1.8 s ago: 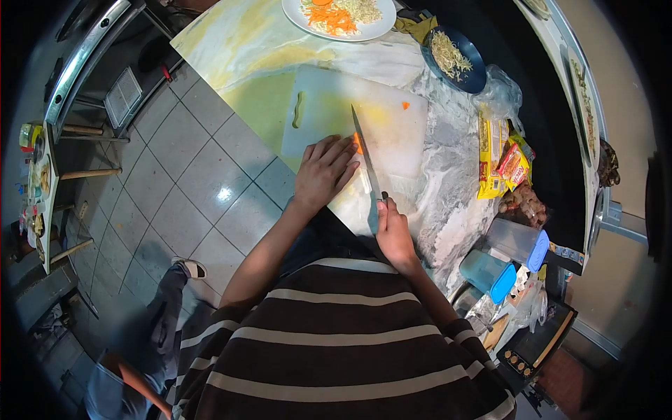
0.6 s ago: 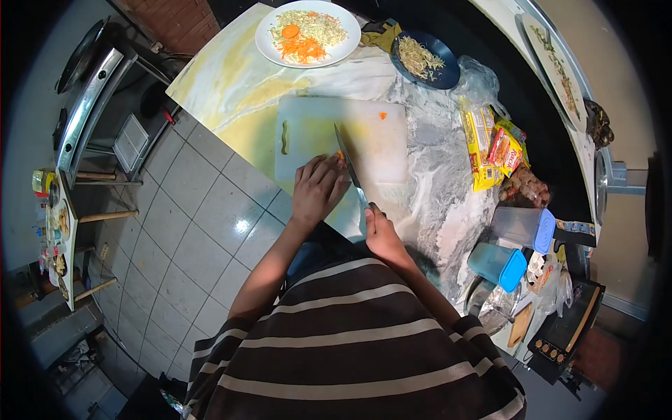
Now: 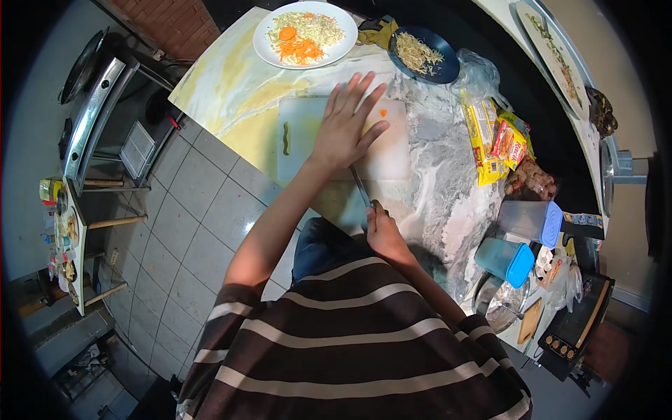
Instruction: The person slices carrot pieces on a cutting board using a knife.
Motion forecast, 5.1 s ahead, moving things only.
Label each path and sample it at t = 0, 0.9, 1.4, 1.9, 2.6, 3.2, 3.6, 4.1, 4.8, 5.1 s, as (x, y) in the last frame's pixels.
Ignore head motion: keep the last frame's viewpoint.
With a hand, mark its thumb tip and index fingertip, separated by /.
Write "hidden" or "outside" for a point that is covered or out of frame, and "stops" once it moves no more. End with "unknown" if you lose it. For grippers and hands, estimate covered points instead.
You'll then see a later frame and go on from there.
kitchen knife with dark handle: (360, 187) (356, 183) (359, 168) (371, 172) (375, 176) (382, 178) (384, 183) (386, 180) (389, 179) (383, 170)
orange carrot piece: (345, 157) (349, 160) (343, 157) (342, 159) hidden hidden (359, 150) (354, 155) (358, 151) (353, 153)
left hand: (383, 120)/(382, 83) (330, 137)/(321, 118) (344, 181)/(343, 159) (346, 181)/(340, 160) (359, 178)/(359, 156) (366, 171)/(363, 150) (364, 172)/(361, 150) (362, 175)/(355, 155) (365, 177)/(361, 155) (365, 175)/(358, 149)
right hand: (369, 207)/(374, 203) (367, 212)/(377, 209) (379, 194)/(384, 196) (387, 199)/(383, 207) (388, 205)/(384, 214) (396, 205)/(393, 209) (398, 209)/(393, 223) (400, 208)/(400, 208) (403, 206)/(400, 209) (396, 201)/(395, 204)

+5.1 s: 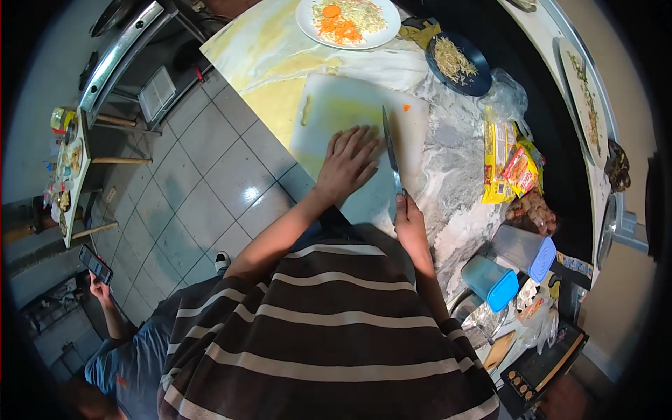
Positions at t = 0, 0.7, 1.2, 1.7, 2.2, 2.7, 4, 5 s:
kitchen knife with dark handle: (394, 163) (373, 142) (363, 134) (339, 124) (350, 131) (392, 151) (386, 167) (382, 158)
left hand: (375, 162)/(375, 136) (307, 160)/(303, 150) (288, 163)/(286, 166) (257, 164)/(255, 169) (272, 164)/(269, 168) (351, 163)/(352, 141) (373, 161)/(375, 137) (370, 163)/(371, 138)
right hand: (400, 195)/(398, 198) (369, 172)/(377, 173) (369, 166)/(378, 171) (347, 157)/(356, 154) (357, 164)/(368, 163) (395, 183)/(392, 189) (395, 196)/(387, 210) (393, 188)/(392, 196)

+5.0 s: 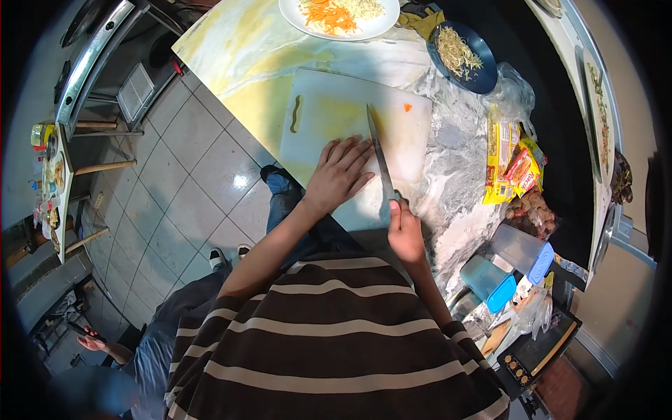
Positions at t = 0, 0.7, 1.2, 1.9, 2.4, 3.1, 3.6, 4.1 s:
kitchen knife with dark handle: (382, 165) (382, 164) (382, 180) (377, 167) (381, 166) (377, 147) (413, 150) (408, 154)
left hand: (369, 173)/(371, 145) (370, 174)/(370, 146) (385, 142)/(384, 109) (431, 119)/(439, 94) (362, 130)/(353, 91) (356, 127)/(356, 98) (385, 103)/(382, 90) (376, 123)/(381, 119)
right hand: (395, 199)/(393, 205) (390, 199)/(388, 201) (382, 200)/(385, 204) (379, 201)/(384, 201) (383, 205)/(394, 203) (374, 183)/(374, 187) (414, 180)/(397, 200) (410, 183)/(395, 202)

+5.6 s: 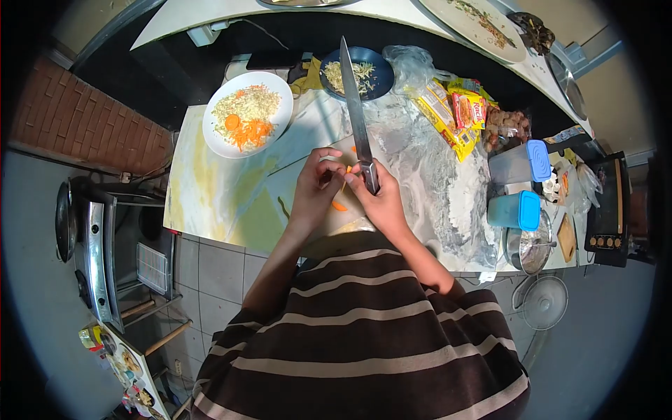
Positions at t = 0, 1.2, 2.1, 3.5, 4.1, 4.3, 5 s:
kitchen knife with dark handle: (358, 124) (354, 131) (355, 148) (353, 184) stops
orange carrot piece: (338, 206) (338, 206) (338, 206) (334, 177) hidden hidden hidden
thin carrot strip: (349, 169) (351, 186) hidden hidden hidden hidden hidden
left hand: (344, 172)/(338, 152) (317, 171)/(317, 165) (310, 172)/(312, 171) (335, 198)/(327, 176) unknown
right hand: (346, 176)/(353, 172) (352, 178)/(356, 180) (351, 181)/(347, 178) (374, 214)/(377, 219) stops

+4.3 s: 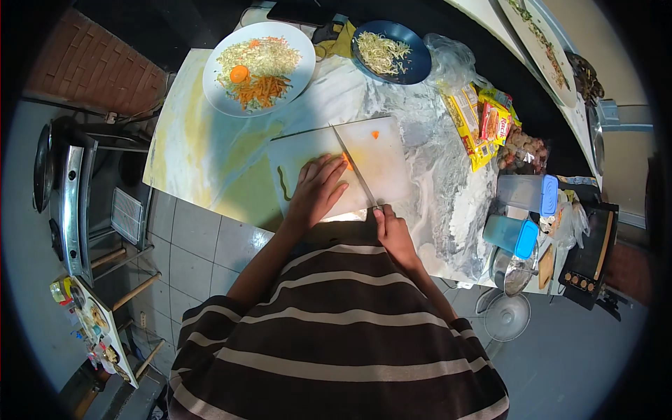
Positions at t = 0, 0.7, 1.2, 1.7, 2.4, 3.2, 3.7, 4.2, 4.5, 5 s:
kitchen knife with dark handle: (358, 173) (358, 173) (357, 173) (356, 175) (354, 176) (359, 190) (357, 183) (358, 174) (364, 184) (383, 181)
right hand: (376, 208)/(379, 210) (376, 209)/(379, 210) (376, 210)/(379, 211) (370, 210)/(377, 209) (368, 211)/(373, 208) (369, 211)/(375, 210) (369, 211)/(376, 214) (376, 209)/(379, 211) (383, 215)/(387, 217) (395, 208)/(389, 224)

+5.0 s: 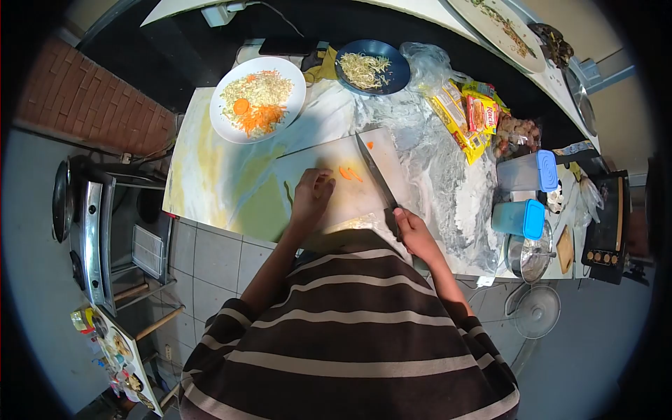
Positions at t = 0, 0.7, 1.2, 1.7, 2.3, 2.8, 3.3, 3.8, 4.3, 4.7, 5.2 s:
kitchen knife with dark handle: (380, 184) (378, 206) (392, 203) (399, 223) (378, 220) (346, 239) (330, 240) (332, 237) (326, 226) (327, 212) (327, 209)
thin carrot slice: (356, 175) (356, 175) (356, 175) (356, 175) (356, 175) (356, 175) (356, 175) (332, 203) (327, 199) (324, 189) (324, 187)
left hand: (333, 181)/(328, 169) (356, 199)/(348, 187) (331, 234)/(329, 240) (348, 231)/(340, 229) (322, 220)/(302, 183) (313, 212)/(319, 183) (315, 207)/(323, 188) (318, 217)/(329, 197) (314, 212)/(324, 193) stops
right hand: (394, 207)/(392, 224) (399, 216)/(407, 234) (408, 208)/(414, 224) (418, 231)/(421, 245) (394, 239)/(391, 256) (345, 269)/(331, 282) (328, 273)/(314, 277) (331, 267)/(326, 272) (321, 253)/(319, 260) (316, 246)/(317, 251) (316, 243)/(316, 251)

